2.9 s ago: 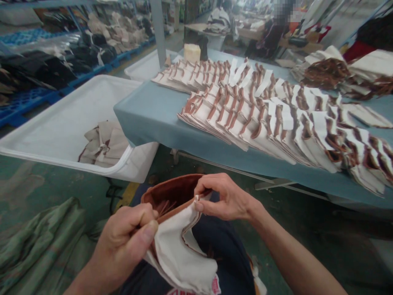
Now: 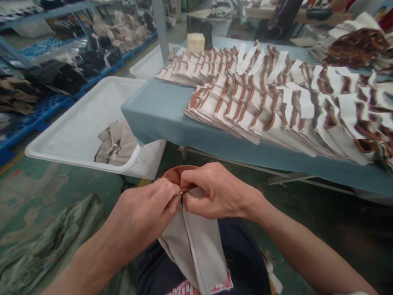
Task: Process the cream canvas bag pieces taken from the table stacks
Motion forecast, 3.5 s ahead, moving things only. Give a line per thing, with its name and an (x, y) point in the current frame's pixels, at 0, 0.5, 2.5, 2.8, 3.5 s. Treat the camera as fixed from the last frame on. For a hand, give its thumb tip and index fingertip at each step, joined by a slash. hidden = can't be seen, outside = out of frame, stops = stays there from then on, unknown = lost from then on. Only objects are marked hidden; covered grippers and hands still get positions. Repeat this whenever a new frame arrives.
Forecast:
cream canvas bag piece with brown lining: (192, 231) (197, 232) hidden hidden (154, 210)
left hand: (174, 193)/(174, 208) (178, 206)/(188, 200) unknown
right hand: (189, 196)/(193, 200) (186, 204)/(190, 201) unknown

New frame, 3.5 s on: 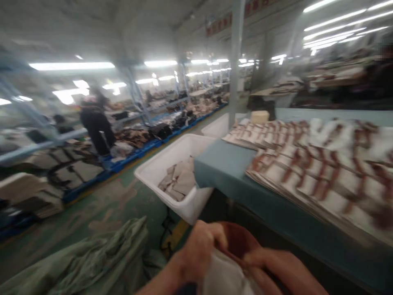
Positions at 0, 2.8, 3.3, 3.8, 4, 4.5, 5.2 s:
cream canvas bag piece with brown lining: (228, 264) hidden hidden (248, 262) (251, 287) outside outside
white fabric strip: hidden outside outside (295, 194) (270, 237) (276, 260) (269, 267)

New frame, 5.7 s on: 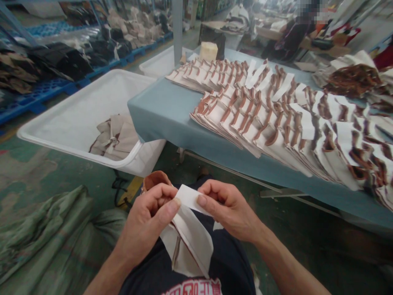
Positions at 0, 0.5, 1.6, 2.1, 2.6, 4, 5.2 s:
cream canvas bag piece with brown lining: (184, 234) (184, 234) (160, 218) (167, 210) (157, 218) (160, 205) (174, 218)
white fabric strip: (193, 200) (184, 197) (175, 220) (187, 213) (175, 213) (182, 212) (188, 222)
left hand: (184, 201)/(180, 206) (159, 186)/(167, 202) (153, 207)/(152, 224) (174, 194)/(173, 209) (169, 203)/(161, 219) (169, 213)/(175, 211) (170, 228)/(170, 235)
right hand: (194, 197)/(200, 207) (176, 197)/(189, 209) (170, 222)/(180, 231) (177, 213)/(185, 222) (166, 209)/(177, 216) (169, 207)/(180, 214) (183, 226)/(176, 218)

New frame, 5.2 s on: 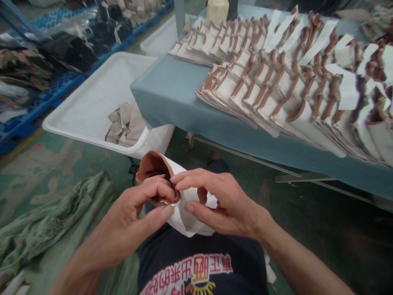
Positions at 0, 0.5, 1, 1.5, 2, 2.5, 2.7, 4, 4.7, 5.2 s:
cream canvas bag piece with brown lining: (177, 197) (178, 202) (186, 205) (194, 204) (200, 200) (201, 204) (199, 204) (195, 214) (202, 220) (201, 225)
white fabric strip: (192, 201) (192, 208) (194, 208) (202, 204) (206, 203) (205, 207) (203, 206) (203, 224) (213, 231) (207, 243)
left hand: (174, 206)/(174, 212) (173, 204)/(174, 208) (173, 178)/(176, 188) (190, 181)/(192, 191) (209, 177)/(208, 188) (213, 183)/(205, 192) (212, 183)/(204, 193) (192, 193)/(167, 214) (201, 209)/(194, 222) (200, 212)/(183, 233)
right hand: (187, 204)/(178, 196) (184, 197)/(171, 205) (178, 178)/(181, 181) (204, 176)/(204, 185) (219, 172)/(226, 191) (223, 169)/(223, 179) (220, 172)/(218, 181) (204, 204)/(209, 208) (201, 198)/(231, 210) (208, 224)/(222, 234)

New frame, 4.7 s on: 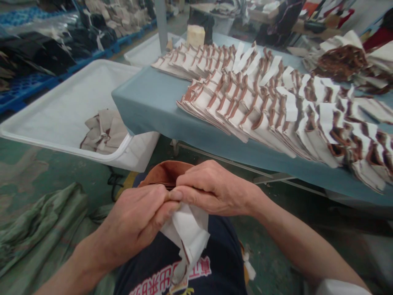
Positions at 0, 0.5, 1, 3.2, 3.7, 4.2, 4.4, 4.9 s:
cream canvas bag piece with brown lining: (181, 221) (181, 226) (180, 221) (169, 193) (135, 160) (101, 127) stops
white fabric strip: (190, 229) (186, 241) (186, 233) hidden hidden (105, 115) stops
left hand: (173, 204)/(167, 219) (167, 203)/(156, 228) (158, 201)/(153, 223) (126, 183)/(129, 186) unknown
right hand: (171, 193)/(198, 202) (171, 211)/(188, 221) (172, 201)/(181, 209) unknown

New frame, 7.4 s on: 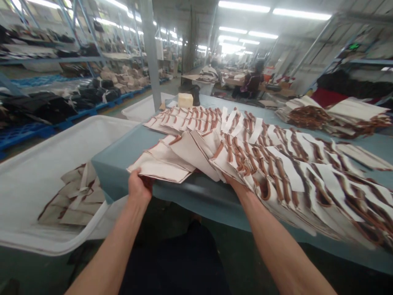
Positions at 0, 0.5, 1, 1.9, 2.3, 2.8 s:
cream canvas bag piece with brown lining: (161, 166) (152, 201) outside outside outside outside

